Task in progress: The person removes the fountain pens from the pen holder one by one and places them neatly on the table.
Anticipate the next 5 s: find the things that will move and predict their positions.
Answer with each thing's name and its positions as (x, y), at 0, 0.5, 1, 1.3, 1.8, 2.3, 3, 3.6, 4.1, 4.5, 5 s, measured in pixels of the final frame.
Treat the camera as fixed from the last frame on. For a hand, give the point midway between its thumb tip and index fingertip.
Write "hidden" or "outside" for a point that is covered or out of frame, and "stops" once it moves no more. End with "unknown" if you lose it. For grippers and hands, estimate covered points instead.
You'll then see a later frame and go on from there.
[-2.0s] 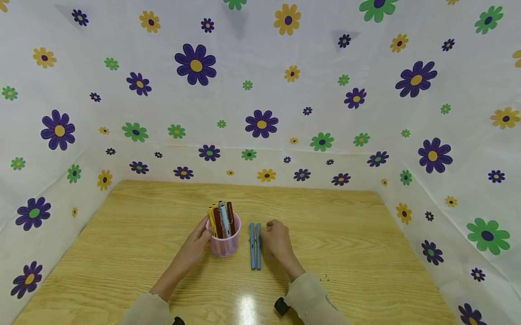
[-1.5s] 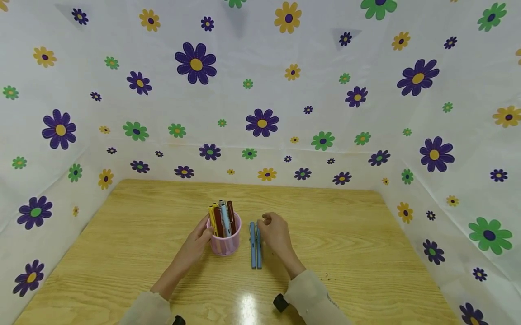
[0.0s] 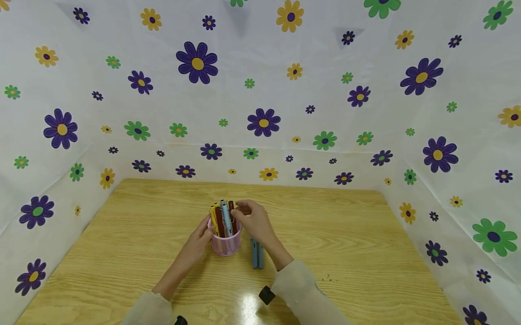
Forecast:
dark red fountain pen: (234, 222) (233, 222) (235, 223) (235, 225) (236, 227) (236, 227) (238, 223) (241, 218) (244, 214) (248, 214) (253, 212)
right hand: (236, 206) (232, 206) (232, 208) (235, 211) (238, 214) (239, 213) (242, 210) (247, 206) (252, 202) (257, 201) (265, 199)

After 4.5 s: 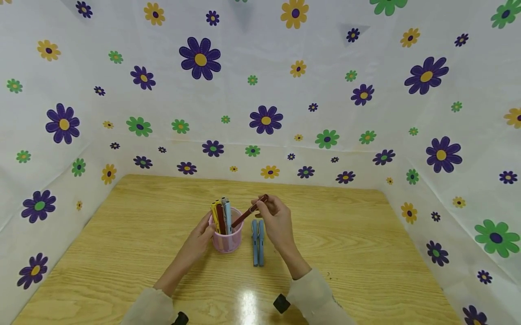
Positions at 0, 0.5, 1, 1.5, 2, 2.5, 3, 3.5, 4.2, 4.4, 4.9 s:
dark red fountain pen: (249, 211) (254, 210) (262, 207) (273, 208) (281, 210) (286, 213) (291, 218) (293, 225) (284, 236) (282, 237) (279, 238)
right hand: (259, 199) (267, 197) (276, 195) (284, 194) (292, 196) (296, 198) (300, 203) (300, 208) (289, 217) (287, 218) (283, 220)

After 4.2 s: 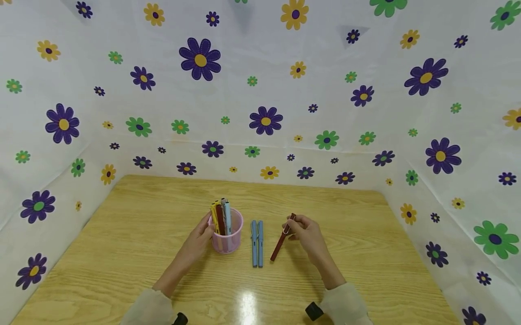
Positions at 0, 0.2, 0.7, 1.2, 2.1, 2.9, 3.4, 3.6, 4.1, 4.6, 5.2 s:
dark red fountain pen: (283, 237) (280, 238) (274, 238) (272, 241) (267, 242) (268, 243) (269, 243) (268, 243) (265, 247) stops
right hand: (288, 218) (287, 219) (282, 221) (279, 222) (273, 221) (271, 223) (271, 223) (272, 223) (272, 221) (267, 216) (257, 211)

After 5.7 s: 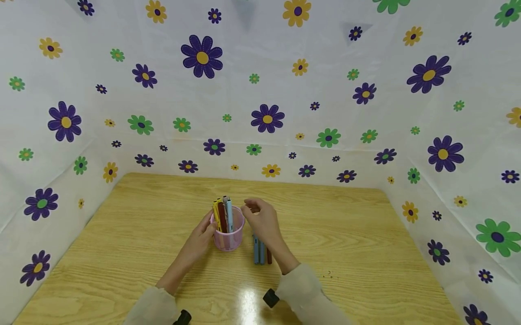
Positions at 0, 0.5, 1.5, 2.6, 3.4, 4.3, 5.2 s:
light blue fountain pen: (230, 220) (230, 220) (231, 221) (244, 213) (253, 209) (275, 206) (298, 212)
right hand: (245, 203) (235, 204) (234, 207) (253, 200) (264, 197) (286, 194) (305, 197)

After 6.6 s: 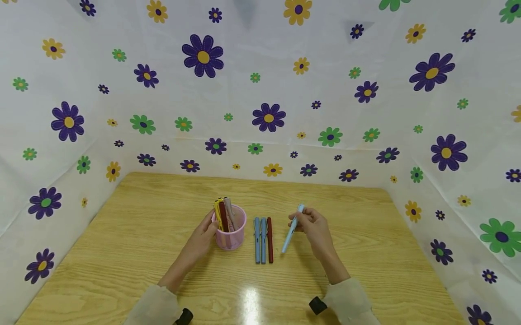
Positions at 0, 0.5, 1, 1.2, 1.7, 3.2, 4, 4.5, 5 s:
light blue fountain pen: (292, 228) (284, 236) (282, 238) (281, 239) stops
right hand: (297, 211) (289, 216) (286, 218) (284, 218) (282, 219) (280, 222) (283, 211) (273, 204) (254, 201)

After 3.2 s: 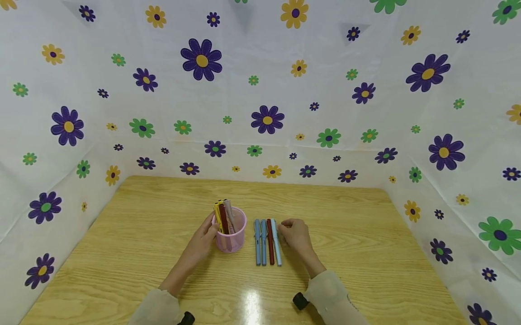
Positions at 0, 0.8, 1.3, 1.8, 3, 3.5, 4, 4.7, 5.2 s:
pale pinkish-gray fountain pen: (231, 218) (231, 218) (231, 218) (231, 218) (231, 219) (232, 219) (238, 216) (247, 211) (261, 206)
right hand: (280, 223) (282, 212) (272, 206) (253, 203) (231, 203) (231, 205) (240, 202) (259, 198) (273, 192)

